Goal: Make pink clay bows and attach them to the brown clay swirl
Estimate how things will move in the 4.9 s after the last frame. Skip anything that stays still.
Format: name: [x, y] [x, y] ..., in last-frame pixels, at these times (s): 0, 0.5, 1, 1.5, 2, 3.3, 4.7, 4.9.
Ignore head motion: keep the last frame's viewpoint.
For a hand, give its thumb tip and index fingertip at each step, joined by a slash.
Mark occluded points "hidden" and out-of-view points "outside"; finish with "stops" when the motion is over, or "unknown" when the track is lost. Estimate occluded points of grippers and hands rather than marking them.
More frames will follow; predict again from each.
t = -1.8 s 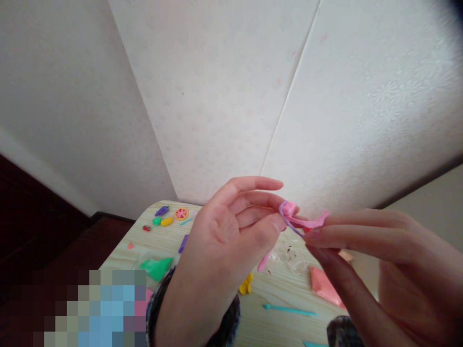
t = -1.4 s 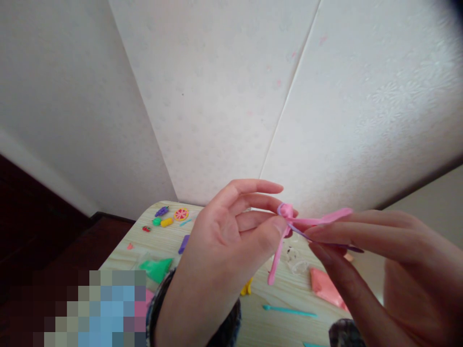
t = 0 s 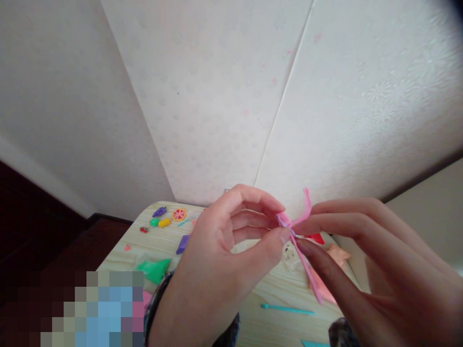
pink clay bow: [287, 223] [285, 222] [288, 222] [272, 212] [291, 235] [316, 221] [342, 223] [348, 225]
thin purple clay strip: [297, 235] [294, 232] [294, 232] [275, 212] [278, 237] [298, 232] [321, 240] [326, 239]
left hand: [294, 229]/[286, 219] [292, 229]/[288, 219] [293, 228]/[288, 219] [278, 215]/[287, 208] [291, 238]/[312, 217] [291, 239]/[297, 240] [304, 241]/[321, 240] [304, 245]/[324, 242]
right hand: [304, 241]/[296, 239] [304, 243]/[300, 239] [307, 241]/[298, 239] [299, 252]/[302, 227] [294, 239]/[289, 232] [329, 225]/[324, 228] [352, 234]/[338, 220] [363, 235]/[345, 216]

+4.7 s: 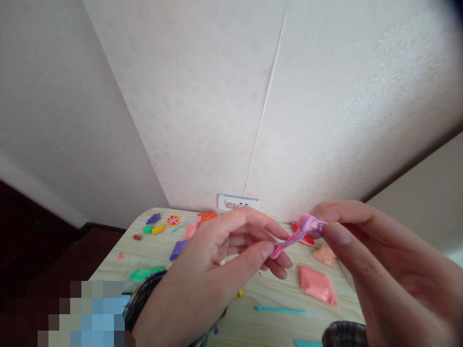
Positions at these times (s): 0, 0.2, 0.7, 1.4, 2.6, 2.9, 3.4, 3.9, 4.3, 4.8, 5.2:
pink clay bow: [310, 225] [313, 226] [310, 225] [313, 218] [315, 217] [312, 217] [309, 216] [302, 218] [300, 220] [300, 221] [305, 221]
thin purple clay strip: [293, 241] [296, 239] [293, 244] [297, 230] [294, 228] [298, 227] [294, 221] [288, 225] [288, 229] [287, 232] [292, 236]
left hand: [278, 243]/[291, 241] [278, 246]/[292, 242] [297, 263]/[291, 252] [280, 238]/[283, 249] [270, 228]/[303, 262] [276, 229]/[310, 252] [273, 235]/[283, 216] [268, 235]/[276, 232] [267, 234]/[276, 239] [263, 237]/[274, 246] [274, 244]/[280, 253]
right hand: [319, 234]/[309, 222] [326, 234]/[313, 218] [330, 229]/[311, 229] [325, 219]/[313, 226] [324, 215]/[311, 229] [325, 216]/[309, 230] [322, 215]/[308, 225] [312, 222]/[301, 229] [311, 220]/[302, 232] [314, 223]/[302, 233] [314, 219]/[304, 232]

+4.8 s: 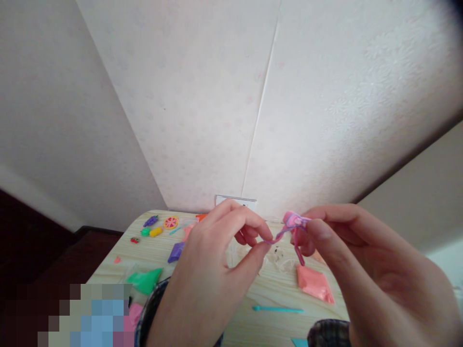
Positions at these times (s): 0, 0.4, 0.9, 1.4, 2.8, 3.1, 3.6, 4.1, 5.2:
pink clay bow: [294, 221] [298, 221] [304, 223] [305, 223] [253, 235] [246, 293] outside hidden [258, 276]
thin purple clay strip: [282, 232] [287, 235] [290, 240] [287, 240] [242, 253] [240, 305] outside hidden [256, 310]
left hand: [259, 237]/[270, 246] [269, 243]/[276, 252] [272, 253]/[284, 260] [261, 247]/[266, 253] [249, 231]/[254, 229] [248, 296]/[248, 286] outside unknown
right hand: [307, 223]/[296, 233] [307, 219]/[298, 231] [312, 217]/[304, 236] [316, 218]/[307, 236] [279, 234]/[274, 235] [278, 271]/[274, 271] outside unknown

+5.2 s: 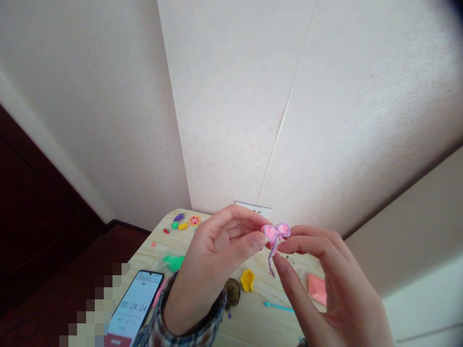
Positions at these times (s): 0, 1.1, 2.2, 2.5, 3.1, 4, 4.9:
pink clay bow: [276, 232] [276, 233] [288, 245] [287, 249] [309, 290] [295, 270] [296, 277]
thin purple clay strip: [274, 248] [293, 253] [304, 262] [316, 262] [329, 267] [305, 276] [310, 297]
left hand: [272, 232]/[270, 231] [271, 234]/[270, 232] [285, 246]/[283, 245] [283, 245]/[282, 246] [313, 285]/[302, 283] [289, 256]/[303, 261] [300, 276]/[315, 274]
right hand: [282, 257]/[277, 255] [304, 270]/[294, 271] [303, 268]/[294, 272] [320, 266]/[312, 275] [336, 262]/[326, 269] [304, 275]/[301, 270] [312, 274]/[310, 283]

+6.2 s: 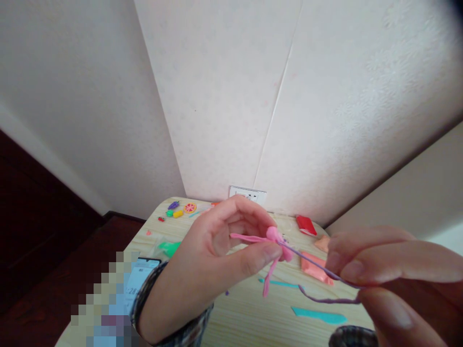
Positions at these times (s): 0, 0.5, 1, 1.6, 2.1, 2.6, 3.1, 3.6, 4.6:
pink clay bow: [279, 242] [279, 232] [290, 223] [296, 222] [293, 225] [288, 226] [287, 224] [282, 220] [286, 228]
thin purple clay strip: hidden [345, 276] [326, 262] [308, 248] [299, 246] [291, 247] [290, 244] [286, 239] [305, 239]
left hand: [288, 244]/[280, 239] [282, 229]/[281, 217] [278, 218]/[295, 211] [292, 235]/[295, 212] [285, 233]/[299, 218] [289, 230]/[293, 223] [284, 230]/[292, 223] [274, 225]/[285, 220] [280, 238]/[291, 226]

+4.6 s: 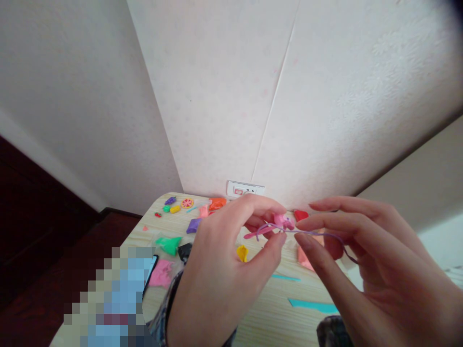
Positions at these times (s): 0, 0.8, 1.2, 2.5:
pink clay bow: [284, 222] [285, 220] [287, 222] [285, 234]
left hand: [278, 232]/[290, 220] [273, 232]/[287, 218] [281, 236]/[291, 222] [278, 233]/[299, 236]
right hand: [306, 237]/[301, 235] [308, 238]/[307, 242] [318, 232]/[316, 236] [302, 235]/[301, 237]

